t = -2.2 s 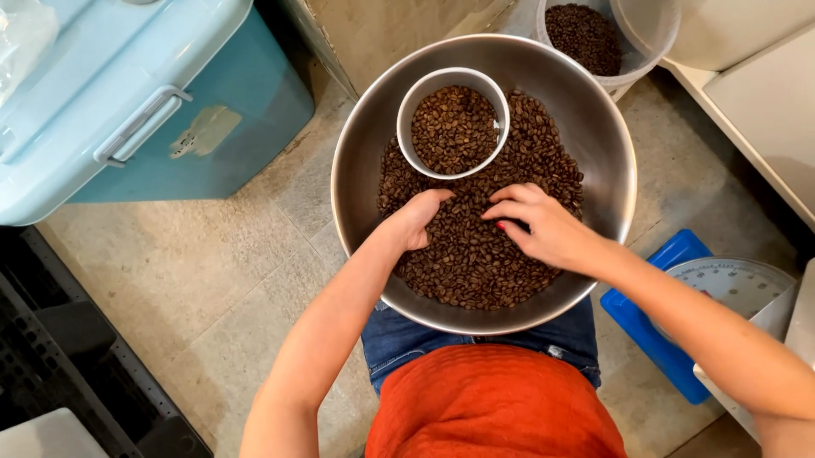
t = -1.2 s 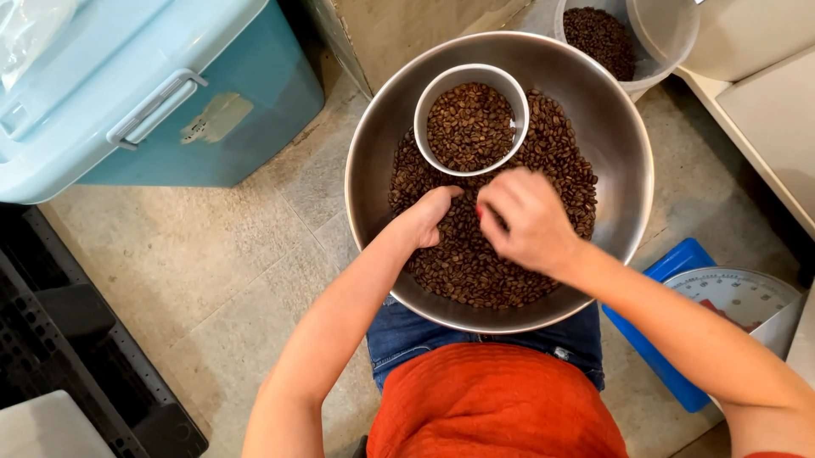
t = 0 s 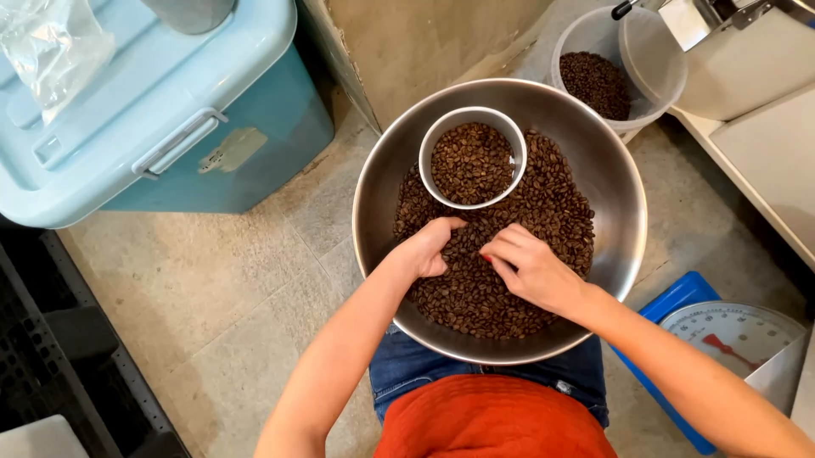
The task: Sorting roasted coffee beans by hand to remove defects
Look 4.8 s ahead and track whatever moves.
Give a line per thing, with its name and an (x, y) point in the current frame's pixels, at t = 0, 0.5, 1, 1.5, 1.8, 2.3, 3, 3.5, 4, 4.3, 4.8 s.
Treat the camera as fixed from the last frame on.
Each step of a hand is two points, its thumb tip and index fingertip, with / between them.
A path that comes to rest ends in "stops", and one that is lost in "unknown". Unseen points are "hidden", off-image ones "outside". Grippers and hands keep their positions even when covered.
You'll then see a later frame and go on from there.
right hand: (489, 253)/(480, 259) (523, 226)/(509, 225) (504, 261)/(494, 261) (494, 261)/(494, 263) (528, 250)/(510, 254) (513, 275)/(498, 262) (500, 234)/(487, 230) (497, 232)/(488, 233) (497, 250)/(484, 247) (496, 251)/(487, 240) (499, 247)/(489, 235)

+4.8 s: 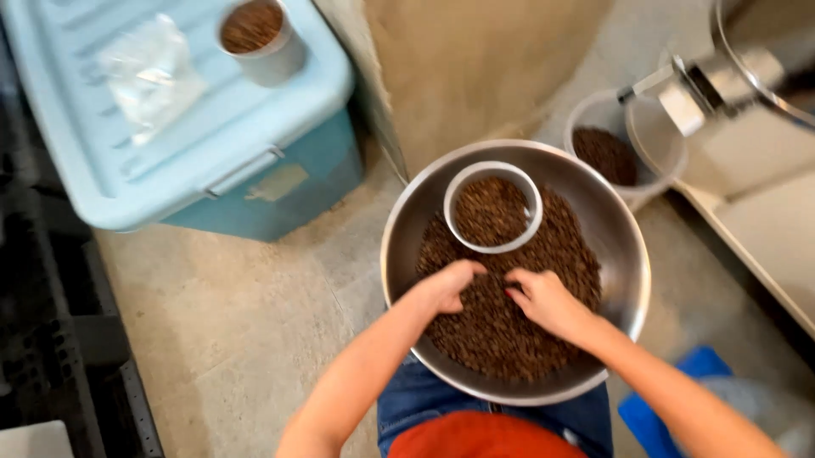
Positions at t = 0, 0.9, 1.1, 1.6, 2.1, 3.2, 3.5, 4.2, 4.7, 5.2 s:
left hand: (491, 273)/(499, 284) (488, 267)/(494, 275) (487, 269)/(495, 277) (478, 266)/(478, 273) (476, 265)/(472, 268) (473, 265)/(476, 279) (472, 266)/(478, 283) (489, 271)/(471, 274) (508, 281)/(494, 283) (496, 255)/(479, 259)
right hand: (513, 291)/(504, 279) (509, 289)/(503, 283) (512, 291)/(503, 287) (531, 299)/(530, 313) (560, 269)/(544, 264) (519, 280)/(506, 278) (512, 280)/(502, 275) (554, 282)/(549, 295) (535, 340)/(516, 346) (577, 267)/(565, 262)

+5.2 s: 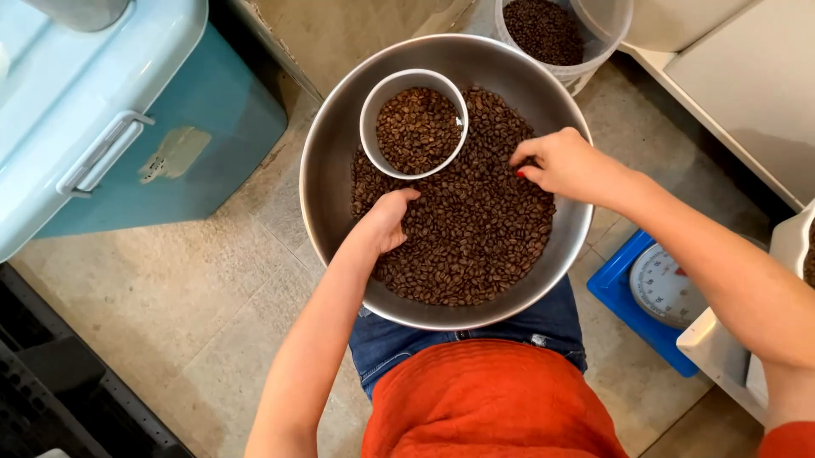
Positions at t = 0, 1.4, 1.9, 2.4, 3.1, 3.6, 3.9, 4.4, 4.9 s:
left hand: (429, 184)/(417, 190) (428, 190)/(425, 195) (426, 192)/(426, 196) (423, 197)/(424, 203) (425, 196)/(422, 201) (434, 193)/(427, 197) (434, 192)/(424, 198) (434, 201)/(442, 205) (434, 199)/(437, 203)
right hand: (525, 172)/(511, 169) (501, 217)/(487, 226) (501, 222)/(493, 218) (485, 206)/(480, 227) (480, 210)/(468, 214) (468, 224)/(460, 219) (466, 228)/(458, 224) (473, 223)/(471, 226) (461, 222)/(449, 220)

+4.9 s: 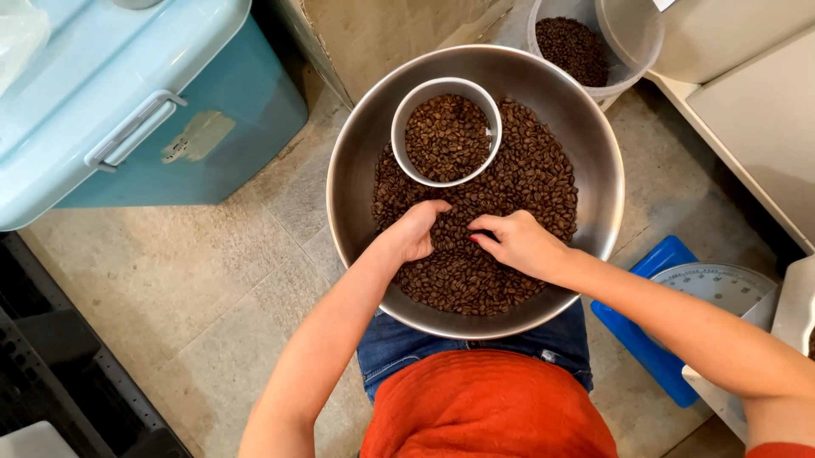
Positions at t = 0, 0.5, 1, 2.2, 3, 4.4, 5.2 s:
left hand: (455, 206)/(455, 210) (454, 206)/(460, 212) (453, 205)/(458, 214) (441, 202)/(448, 199) (431, 190)/(423, 200) (442, 197)/(465, 208) (444, 199)/(462, 206)
right hand: (480, 231)/(468, 228) (488, 222)/(480, 229) (476, 229)/(462, 230) (447, 125)/(420, 105) (459, 231)/(477, 189) (479, 260)/(460, 228) (461, 253)/(451, 224)

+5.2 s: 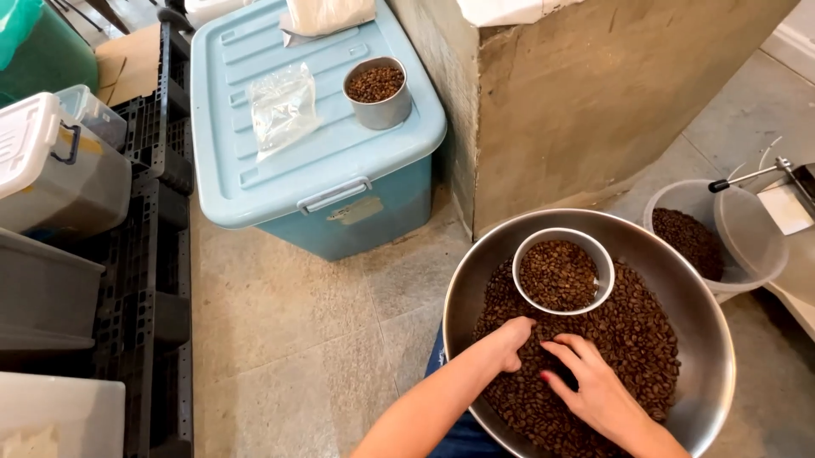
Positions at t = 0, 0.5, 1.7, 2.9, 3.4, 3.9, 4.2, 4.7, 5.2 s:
right hand: (544, 377)/(542, 346) (550, 370)/(537, 360) (632, 374)/(618, 365) (570, 370)/(563, 362) (617, 359)/(602, 352) (623, 347)/(617, 341) (628, 336)/(624, 336) (623, 346)/(608, 339) (625, 412)/(603, 398)

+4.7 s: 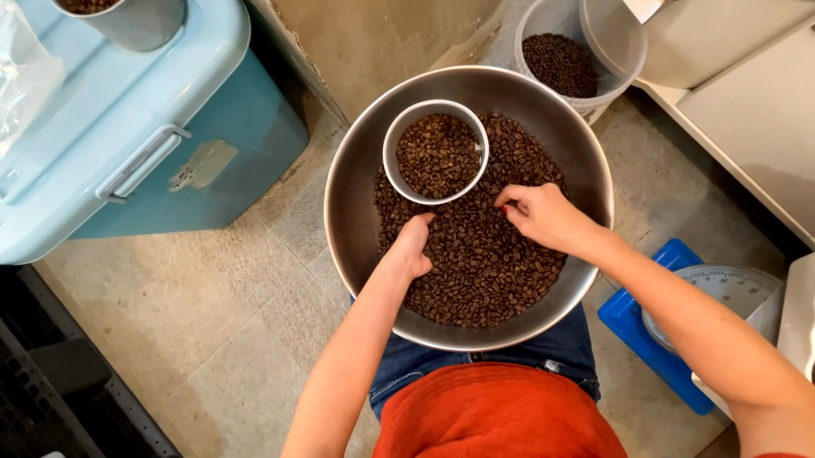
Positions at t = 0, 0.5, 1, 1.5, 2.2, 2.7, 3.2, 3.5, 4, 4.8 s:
left hand: (430, 218)/(439, 224) (434, 217)/(445, 224) (432, 217)/(445, 224) (433, 216)/(447, 225) (433, 218)/(446, 225) (432, 219)/(443, 226) (439, 222)/(452, 230) (444, 221)/(455, 231) (453, 224)/(465, 234) (449, 219)/(459, 232)
right hand: (512, 208)/(499, 207) (530, 266)/(510, 262) (522, 272)/(504, 262) (534, 252)/(525, 256) (528, 258)/(513, 268) (536, 264)/(513, 265) (536, 250)/(529, 264) (507, 282)/(490, 287) (512, 217)/(500, 212) (489, 243)/(479, 242)

